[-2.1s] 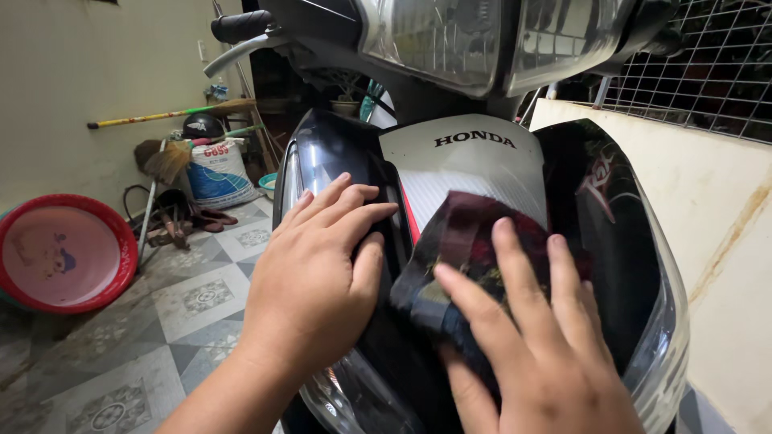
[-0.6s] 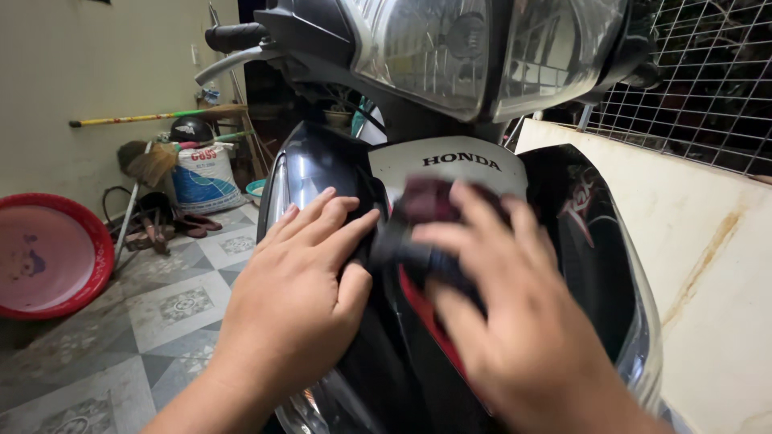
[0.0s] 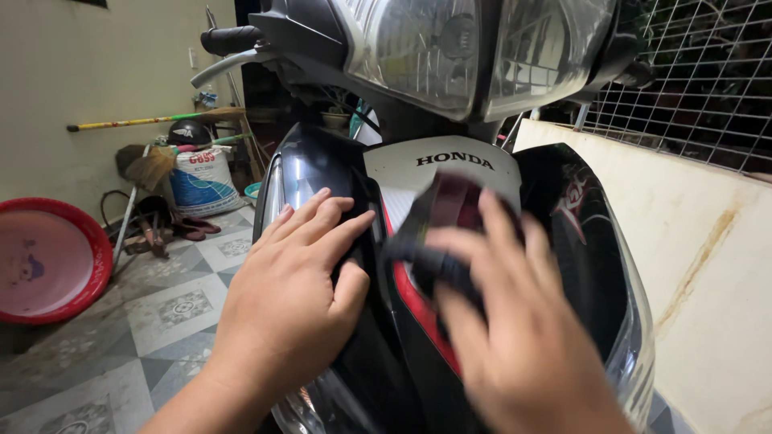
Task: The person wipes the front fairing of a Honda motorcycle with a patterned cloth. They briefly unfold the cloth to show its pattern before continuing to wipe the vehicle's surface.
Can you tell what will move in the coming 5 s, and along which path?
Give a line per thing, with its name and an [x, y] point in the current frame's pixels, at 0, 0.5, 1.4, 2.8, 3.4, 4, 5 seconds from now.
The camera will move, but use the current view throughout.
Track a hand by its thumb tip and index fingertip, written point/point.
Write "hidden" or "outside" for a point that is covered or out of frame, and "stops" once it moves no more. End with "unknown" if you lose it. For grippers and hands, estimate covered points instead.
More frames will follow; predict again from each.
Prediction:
dark patterned cloth: [452, 235] [451, 278] [435, 206] [463, 209] [464, 216] [453, 237] [440, 238]
left hand: [354, 271]/[373, 223] [354, 271]/[372, 222] [352, 270]/[374, 221] [363, 248]/[373, 223] [374, 258]/[372, 225] [364, 266]/[370, 224] [350, 260]/[373, 224]
right hand: [450, 303]/[432, 248] [433, 357]/[426, 288] [412, 277]/[399, 220] [449, 279]/[439, 225] [457, 287]/[445, 231] [443, 323]/[433, 256] [422, 304]/[404, 255]

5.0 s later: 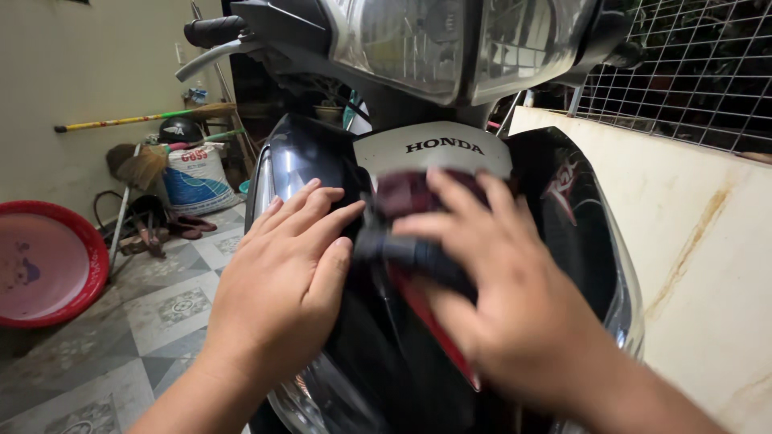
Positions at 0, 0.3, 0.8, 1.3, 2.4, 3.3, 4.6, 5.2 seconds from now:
dark patterned cloth: [432, 223] [450, 294] [434, 205] [432, 217] [424, 303] [423, 269] [424, 240] [420, 254]
left hand: [343, 248]/[365, 212] [346, 240]/[365, 212] [347, 236]/[366, 213] [345, 237]/[366, 213] [344, 232]/[353, 191] [347, 236]/[353, 194] [351, 235]/[362, 220] [339, 231]/[362, 215]
right hand: [416, 288]/[397, 242] [409, 385]/[409, 313] [410, 268]/[396, 228] [406, 282]/[397, 236] [402, 367]/[380, 329] [416, 357]/[385, 286] [421, 313]/[406, 258] [422, 332]/[394, 281]

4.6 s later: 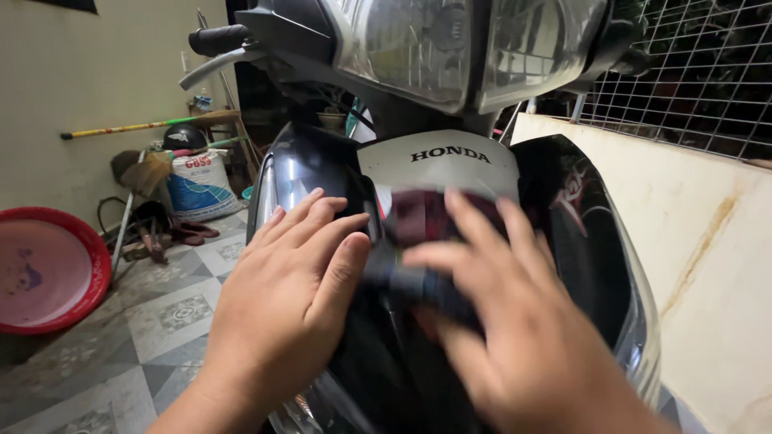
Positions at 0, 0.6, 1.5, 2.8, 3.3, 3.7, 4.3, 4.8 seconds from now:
dark patterned cloth: [434, 251] [430, 265] [452, 204] [404, 220] [438, 196] [443, 313] [450, 329] [434, 255]
left hand: [360, 245]/[370, 229] [347, 242]/[370, 224] [355, 247]/[369, 229] [352, 248]/[333, 179] [354, 248]/[346, 198] [358, 249]/[347, 200] [361, 249]/[355, 212] [364, 253]/[354, 212]
right hand: [431, 327]/[415, 269] [433, 346]/[403, 293] [443, 279]/[437, 215] [352, 289]/[361, 257] [432, 253]/[425, 213] [410, 403]/[408, 347] [401, 419]/[409, 358] [415, 341]/[397, 293]

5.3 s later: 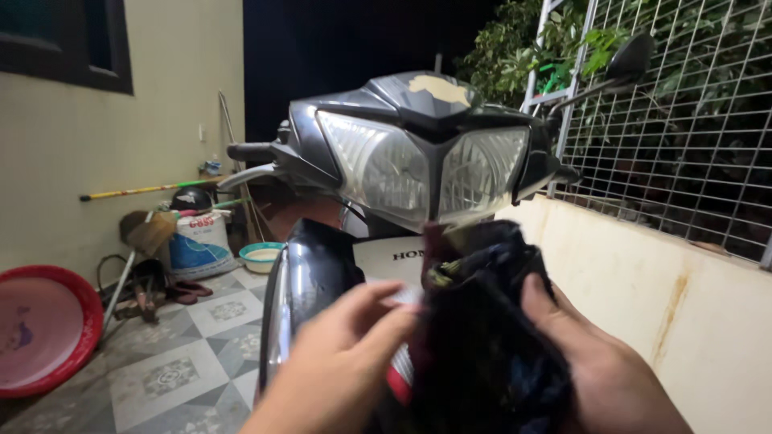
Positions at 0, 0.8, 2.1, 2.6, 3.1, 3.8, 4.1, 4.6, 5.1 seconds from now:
dark patterned cloth: [489, 332] [509, 335] [501, 342] [443, 352] [437, 356] [492, 317] [501, 338] [492, 343] [452, 317]
left hand: [416, 316]/[414, 294] [437, 306]/[447, 310] [373, 431]/[383, 373] [341, 268]/[349, 310] [517, 257]/[459, 259] [509, 266]/[504, 218] [514, 251]/[549, 218] [507, 283]/[523, 254] [313, 223]/[328, 172]
right hand: [532, 278]/[478, 278] [569, 356]/[505, 281] [557, 310]/[550, 290] [541, 360]/[509, 337] [524, 335]/[498, 320] [492, 278]/[496, 233] [514, 260]/[480, 209] [518, 263]/[497, 252] [609, 259]/[608, 260]

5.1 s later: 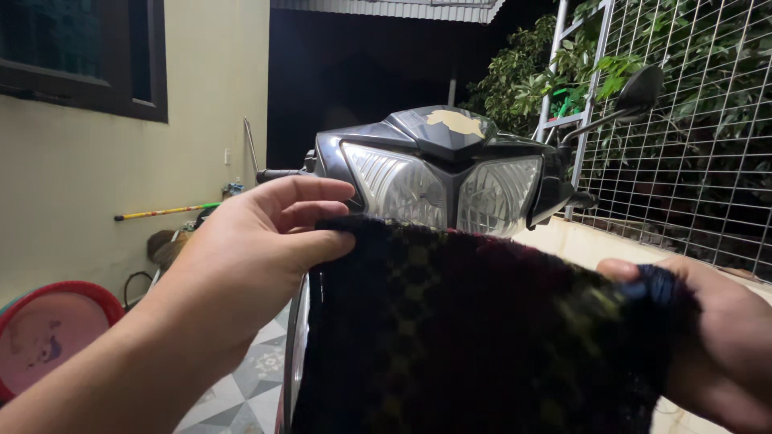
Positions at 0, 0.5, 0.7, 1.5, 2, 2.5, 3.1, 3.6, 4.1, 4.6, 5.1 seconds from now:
dark patterned cloth: [476, 338] [482, 346] [496, 359] [452, 350] [447, 348] [432, 350] [493, 331] [484, 315] [520, 351] [485, 333] [515, 318]
left hand: [353, 247]/[364, 201] [342, 245]/[358, 224] [332, 236]/[351, 214] [310, 248]/[325, 238] [286, 262]/[306, 208] [304, 238]/[323, 223] [299, 244]/[320, 209] [415, 203]/[392, 179] [510, 224]/[493, 207] [497, 223]/[510, 194] [413, 220]/[414, 202]
right hand: [629, 284]/[627, 285] [667, 418]/[573, 292] outside/[551, 285] [653, 281]/[637, 280] [648, 290]/[621, 270] [620, 338]/[590, 284] [698, 228]/[614, 239] [571, 212]/[548, 224] [603, 194]/[487, 219] [518, 336]/[473, 328] [563, 281]/[555, 221]

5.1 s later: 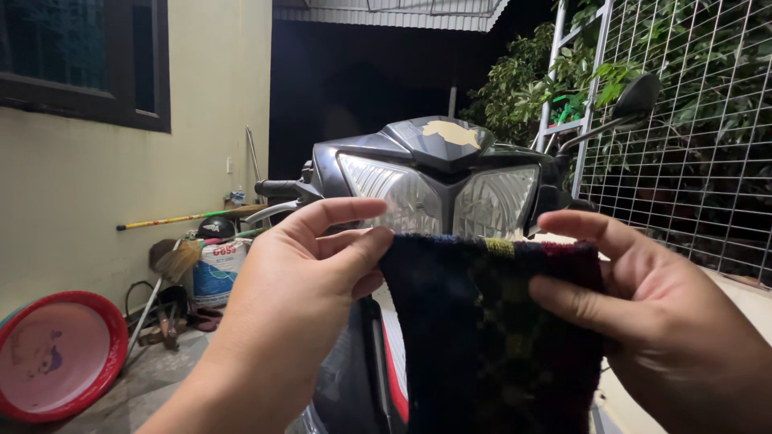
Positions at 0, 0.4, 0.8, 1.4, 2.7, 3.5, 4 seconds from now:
dark patterned cloth: [497, 332] [515, 318] [460, 349] [449, 354] [412, 412] outside outside
left hand: [392, 234]/[396, 215] [392, 307]/[512, 350] [444, 325]/[460, 333] [430, 397]/[430, 304] [374, 354]/[374, 402] [386, 386]/outside [392, 373]/[427, 394]
right hand: [547, 293]/[539, 232] [534, 237]/[511, 203] [535, 342]/[505, 269] [486, 414]/[464, 259] outside/[453, 344] outside/[467, 394] outside/[481, 389]

